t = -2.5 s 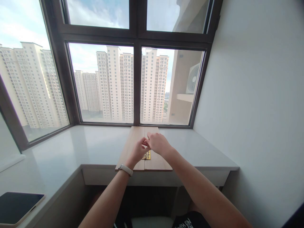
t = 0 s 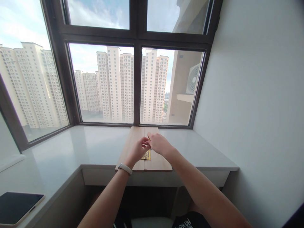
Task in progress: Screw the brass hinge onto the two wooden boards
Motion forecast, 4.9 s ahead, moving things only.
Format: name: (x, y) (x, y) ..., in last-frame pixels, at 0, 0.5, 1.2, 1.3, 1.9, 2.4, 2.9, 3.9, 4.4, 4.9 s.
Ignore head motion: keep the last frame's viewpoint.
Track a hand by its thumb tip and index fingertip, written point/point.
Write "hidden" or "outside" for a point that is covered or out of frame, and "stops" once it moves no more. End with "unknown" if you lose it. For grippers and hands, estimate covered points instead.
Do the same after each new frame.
brass hinge: (147, 155) (147, 155) (147, 155) (147, 155) (147, 155) (147, 155) (122, 154) (106, 153) (105, 153) (103, 152)
yellow and black screwdriver: (149, 141) (150, 145) (170, 149) (169, 149) (162, 153) (160, 150) (141, 152) (125, 152) (124, 151) (122, 151)
light wooden board: (134, 146) (134, 146) (134, 146) (134, 146) (134, 146) (132, 147) (113, 148) (97, 147) stops
light wooden board: (156, 155) (156, 155) (156, 155) (156, 155) (156, 155) (151, 146) (132, 147) hidden (116, 145) (114, 145)
pile of small screws: hidden hidden (152, 148) (152, 148) (152, 148) (152, 148) (132, 148) (117, 146) stops
left hand: (152, 146)/(151, 143) (149, 156)/(149, 158) (149, 145)/(149, 145) (149, 144)/(149, 143) (119, 159)/(116, 157) (121, 169)/(116, 162) (95, 172)/(91, 166) (79, 172)/(74, 158) (82, 168)/(80, 155) (83, 158)/(78, 153)
right hand: (149, 142)/(149, 140) (154, 142)/(150, 143) (174, 150)/(174, 151) (173, 151)/(174, 152) (165, 150)/(165, 152) (160, 150)/(161, 149) (136, 152)/(141, 148) unknown

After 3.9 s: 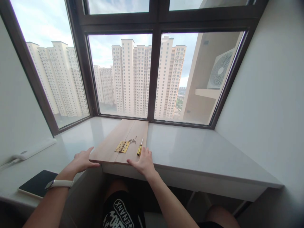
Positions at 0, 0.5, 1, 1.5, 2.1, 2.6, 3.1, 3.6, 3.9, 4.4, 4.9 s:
brass hinge: (123, 147) (122, 147) (120, 146) (119, 145) (119, 145) (120, 145) (128, 148) (148, 154) (159, 156) (169, 155) (169, 153)
yellow and black screwdriver: (140, 148) (140, 148) (137, 147) (136, 147) (136, 148) (137, 147) (146, 150) (168, 155) (179, 157) (188, 156) (188, 155)
light wooden board: (114, 141) (115, 140) (113, 139) (112, 138) (113, 138) (115, 139) (122, 141) (143, 146) (155, 148) (167, 146) (168, 146)
light wooden board: hidden (134, 142) (131, 141) (129, 140) (131, 139) (134, 140) (146, 143) (174, 150) (184, 151) (190, 149) (190, 148)
pile of small screws: (132, 141) (132, 141) (130, 141) (130, 141) (130, 141) (131, 141) (139, 143) (159, 148) (170, 150) (179, 148) (178, 148)
left hand: (98, 162)/(94, 148) (101, 159)/(99, 146) (102, 149)/(97, 143) (102, 140)/(101, 140) (104, 140)/(103, 138) (105, 141)/(105, 138) (111, 145)/(109, 140) (130, 149)/(126, 144) (140, 151)/(136, 145) (152, 148)/(146, 144) (152, 147)/(146, 144)

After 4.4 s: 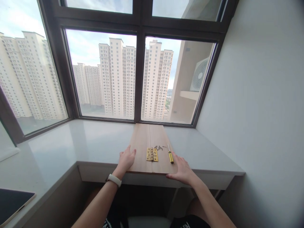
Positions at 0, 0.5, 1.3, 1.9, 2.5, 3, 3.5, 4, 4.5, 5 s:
brass hinge: (152, 155) (152, 153) (152, 153) (150, 153) (153, 136) (154, 131) (156, 127) stops
light wooden board: (141, 147) (142, 146) (144, 163) stops
light wooden board: (161, 148) (161, 147) (163, 164) stops
left hand: (135, 149)/(130, 146) (135, 149)/(130, 145) (153, 163)/(153, 143) (147, 151)/(143, 144) (149, 138)/(148, 136) (150, 133)/(149, 131) (154, 134)/(155, 131) (150, 132)/(150, 129) (151, 133)/(151, 130) (149, 132)/(148, 129)
right hand: (170, 175)/(172, 152) (168, 175)/(171, 151) (156, 156)/(158, 156) (155, 155)/(155, 157) (157, 140)/(157, 141) (159, 135)/(157, 136) (158, 135)/(158, 137) (162, 133)/(160, 134) (159, 134)/(158, 135) (162, 134)/(161, 135)

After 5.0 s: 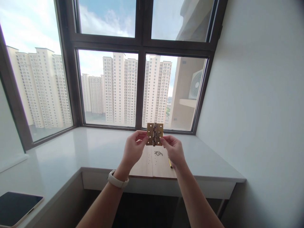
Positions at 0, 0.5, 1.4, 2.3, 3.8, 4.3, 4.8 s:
brass hinge: (154, 134) (153, 136) (155, 150) (152, 162) (152, 159) stops
light wooden board: (145, 158) (145, 158) (145, 158) (145, 158) (145, 158) (143, 145) (143, 145)
light wooden board: (161, 158) (161, 158) (161, 158) (161, 158) (161, 158) (158, 141) (158, 141)
left hand: (149, 137)/(149, 134) (149, 138)/(149, 137) (145, 152)/(149, 151) (150, 161)/(148, 163) (134, 149)/(131, 146) (135, 174)/(136, 176) (138, 170)/(135, 167)
right hand: (160, 138)/(160, 139) (160, 139)/(159, 141) (165, 150)/(160, 147) (156, 164)/(156, 164) (171, 150)/(174, 151) (172, 175)/(170, 177) (169, 173)/(171, 171)

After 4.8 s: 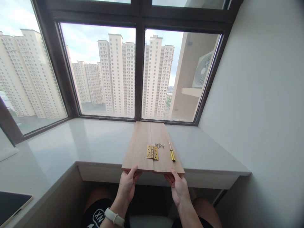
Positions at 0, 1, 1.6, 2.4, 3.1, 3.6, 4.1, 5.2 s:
brass hinge: (152, 153) (154, 151) (157, 150) (159, 150) (158, 148) (159, 148) (159, 147) (159, 150)
yellow and black screwdriver: (172, 153) (174, 152) (177, 150) stops
light wooden board: (141, 145) (142, 144) (145, 142) (147, 143) stops
light wooden board: (163, 146) (165, 145) (167, 143) stops
pile of small screws: (159, 146) (161, 145) (164, 143) stops
left hand: (137, 166)/(134, 161) (141, 165)/(136, 159) (144, 164)/(139, 157) (145, 164)/(141, 157) (145, 160)/(141, 154) (147, 160)/(143, 154) (147, 159)/(144, 155) (149, 163)/(149, 169)
right hand: (171, 169)/(173, 165) (173, 168)/(176, 163) (177, 166)/(179, 161) (178, 168)/(181, 160) (176, 164)/(179, 157) (177, 164)/(180, 157) (177, 163)/(179, 158) (176, 165)/(176, 170)

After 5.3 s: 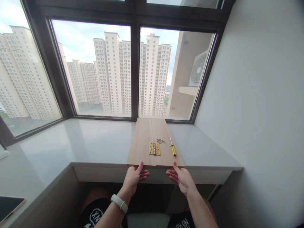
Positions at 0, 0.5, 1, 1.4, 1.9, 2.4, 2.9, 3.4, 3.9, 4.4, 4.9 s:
left hand: (144, 161)/(145, 167) (142, 160)/(138, 159) (140, 160)/(135, 150) (155, 156)/(152, 139) (157, 155)/(155, 138) stops
right hand: (171, 162)/(172, 168) (174, 160)/(178, 169) (171, 159)/(178, 154) (169, 149)/(174, 148) (173, 150)/(174, 150) stops

